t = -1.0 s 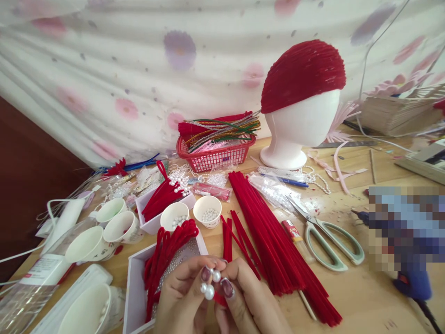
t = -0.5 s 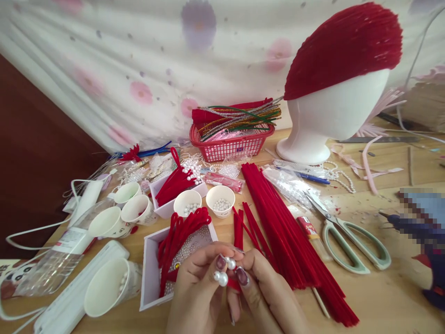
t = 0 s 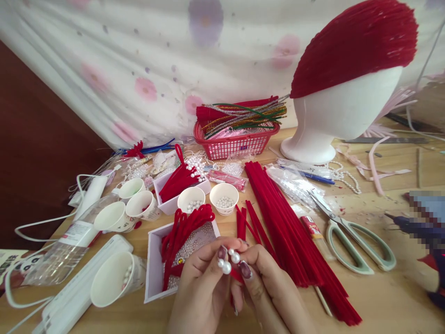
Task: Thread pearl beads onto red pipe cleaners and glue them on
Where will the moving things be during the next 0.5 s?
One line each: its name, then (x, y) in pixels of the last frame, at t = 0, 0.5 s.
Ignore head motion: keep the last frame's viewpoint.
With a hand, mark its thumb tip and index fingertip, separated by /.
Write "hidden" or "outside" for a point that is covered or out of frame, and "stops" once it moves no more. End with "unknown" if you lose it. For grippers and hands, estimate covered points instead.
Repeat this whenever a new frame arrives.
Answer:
left hand: (233, 248)/(235, 244) (232, 254)/(229, 252)

